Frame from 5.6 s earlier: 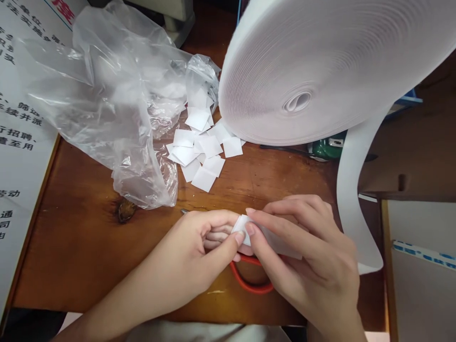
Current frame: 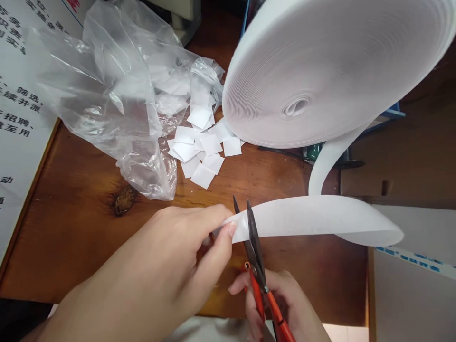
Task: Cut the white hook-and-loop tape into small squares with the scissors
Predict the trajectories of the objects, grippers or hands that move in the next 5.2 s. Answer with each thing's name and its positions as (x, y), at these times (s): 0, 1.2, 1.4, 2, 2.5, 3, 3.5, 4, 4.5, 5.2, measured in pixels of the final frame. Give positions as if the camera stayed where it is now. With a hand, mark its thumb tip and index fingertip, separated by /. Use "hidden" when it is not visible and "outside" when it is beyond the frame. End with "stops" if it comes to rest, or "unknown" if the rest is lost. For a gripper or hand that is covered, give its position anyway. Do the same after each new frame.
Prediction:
red-handled scissors: (257, 272) (254, 272) (254, 273) (253, 272) (252, 271) (249, 271) (248, 272) (248, 272) (246, 269) (230, 250)
white hook-and-loop tape strip: (328, 215) (323, 216) (323, 216) (323, 218) (323, 220) (322, 223) (321, 224) (320, 226) (319, 225) (320, 221)
white tape square: (237, 228) (234, 228) (234, 228) (233, 228) (232, 227) (229, 227) (230, 227) (229, 228) (227, 225) (200, 211)
left hand: (230, 228)/(218, 265) (229, 226)/(214, 263) (229, 226)/(214, 263) (227, 223)/(212, 257) (229, 221)/(212, 255) (227, 222)/(210, 257) (228, 220)/(213, 257) (229, 221)/(211, 263) (224, 222)/(210, 258) (202, 213)/(188, 230)
right hand: (246, 307)/(232, 292) outside/(228, 302) (236, 332)/(230, 304) (235, 332)/(232, 308) (235, 316)/(229, 308) (233, 315)/(229, 314) (232, 312)/(229, 313) (229, 307)/(229, 316) (223, 302)/(227, 311) (256, 263)/(240, 250)

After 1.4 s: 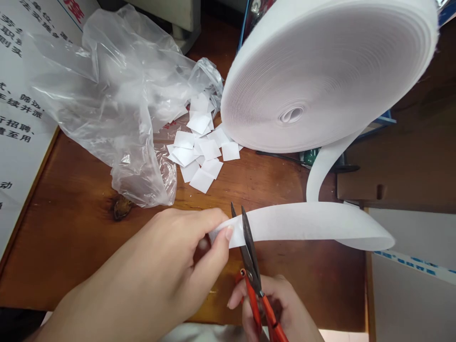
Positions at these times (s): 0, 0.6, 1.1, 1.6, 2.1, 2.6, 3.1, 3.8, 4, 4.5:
red-handled scissors: (253, 278) (252, 277) (251, 276) (248, 276) (247, 277) (247, 277) (245, 274) (229, 255) (224, 255) (234, 268)
white hook-and-loop tape strip: (321, 220) (321, 222) (320, 224) (319, 227) (319, 228) (318, 230) (317, 229) (318, 225) stops
white tape square: (233, 233) (231, 233) (230, 232) (228, 232) (228, 232) (228, 233) (226, 230) (199, 215) (212, 221) (239, 233)
white tape square: hidden hidden hidden hidden hidden hidden hidden (188, 211) (201, 217) (219, 229)
left hand: (228, 231)/(213, 268) (226, 228)/(210, 262) (227, 225)/(210, 260) (226, 226)/(209, 262) (226, 224)/(211, 262) (227, 226)/(210, 268) (223, 226)/(209, 264) (201, 218)/(187, 234) (216, 221)/(196, 249) (230, 232)/(195, 249)
right hand: (235, 339)/(229, 310) (233, 339)/(231, 314) (233, 322)/(228, 314) (232, 322)/(228, 321) (231, 318)/(228, 319) (228, 313)/(228, 323) (222, 308)/(226, 317) (255, 268)/(239, 255) (254, 268)/(237, 254) (252, 229)/(246, 243)

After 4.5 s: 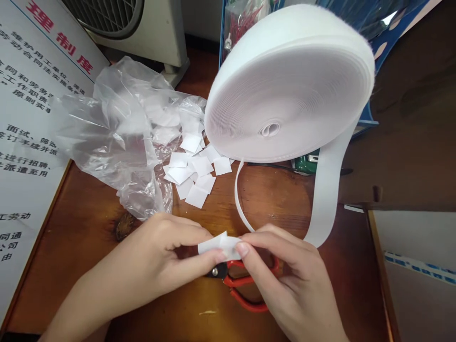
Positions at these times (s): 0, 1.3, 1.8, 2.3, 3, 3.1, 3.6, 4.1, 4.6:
white hook-and-loop tape strip: (318, 230) (323, 211) (333, 253) (336, 257) (334, 256) (335, 258) (338, 259) (343, 256) (322, 255)
white tape square: (229, 248) (274, 266) (234, 258) (225, 250) (228, 251) (228, 250) (231, 261) (233, 271) (221, 254)
left hand: (221, 248)/(188, 266) (228, 239)/(236, 252) (231, 243)/(248, 246) (236, 260)/(241, 262) (233, 256)/(232, 269) (234, 255)/(234, 268) (240, 265)/(237, 266) (243, 273)/(237, 297) (232, 255)/(224, 280)
right hand: (241, 243)/(236, 258) (283, 261)/(286, 275) (249, 254)/(247, 278) (240, 247)/(241, 266) (236, 243)/(231, 259) (239, 240)/(230, 252) (239, 250)/(234, 275) (238, 263)/(232, 288) (283, 309)/(258, 317)

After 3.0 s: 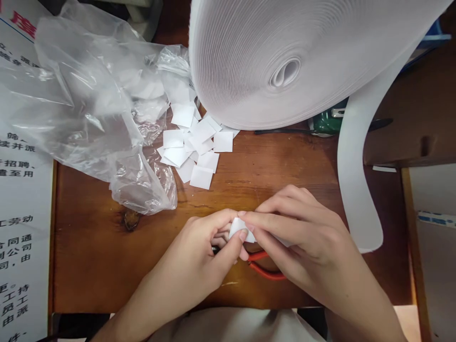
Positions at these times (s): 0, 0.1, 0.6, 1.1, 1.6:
white hook-and-loop tape strip: (363, 223) (365, 225) (368, 226) (375, 223) (349, 224)
white tape square: (242, 231) (242, 230) (247, 241) (250, 251) (235, 235)
left hand: (248, 235)/(248, 247) (249, 234)/(250, 245) (257, 243)/(253, 244) (261, 252)/(257, 273) (247, 236)/(241, 260)
right hand: (251, 222)/(246, 239) (253, 219)/(244, 233) (255, 230)/(252, 256) (255, 243)/(251, 268) (315, 292)/(285, 300)

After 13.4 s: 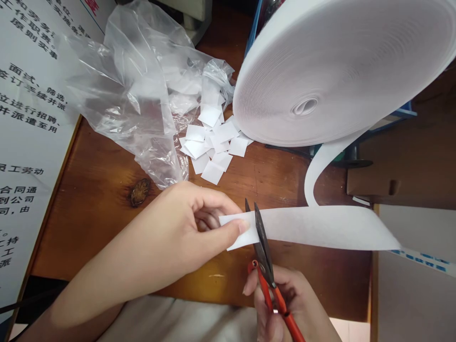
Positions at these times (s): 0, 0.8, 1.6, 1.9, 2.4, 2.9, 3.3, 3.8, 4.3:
red-handled scissors: (266, 268) (264, 267) (260, 263) (258, 264) (230, 257) (242, 264) stops
white hook-and-loop tape strip: (335, 227) (331, 229) (326, 228) (313, 212) (313, 212) (313, 212) (313, 212) (320, 203) (328, 222)
white tape square: (240, 231) (239, 228) (236, 224) (232, 223) (201, 209) (235, 249) (233, 240) (287, 258) (262, 266)
white tape square: hidden hidden hidden (229, 219) (194, 202) (210, 242) (204, 134) hidden hidden
left hand: (248, 223)/(244, 240) (243, 225)/(244, 235) (243, 223)/(242, 233) (237, 217)/(236, 227) (205, 204)/(198, 208) (236, 257)/(205, 258) (204, 152)/(197, 114) (245, 234)/(246, 205) (251, 226)/(250, 230)
right hand: (256, 322)/(246, 289) (258, 314)/(248, 292) (253, 298)/(246, 295) (244, 293)/(244, 299) (252, 274)/(239, 255) (238, 256)/(236, 238) (250, 235)/(237, 242) (287, 254)/(287, 269) (280, 254)/(271, 266)

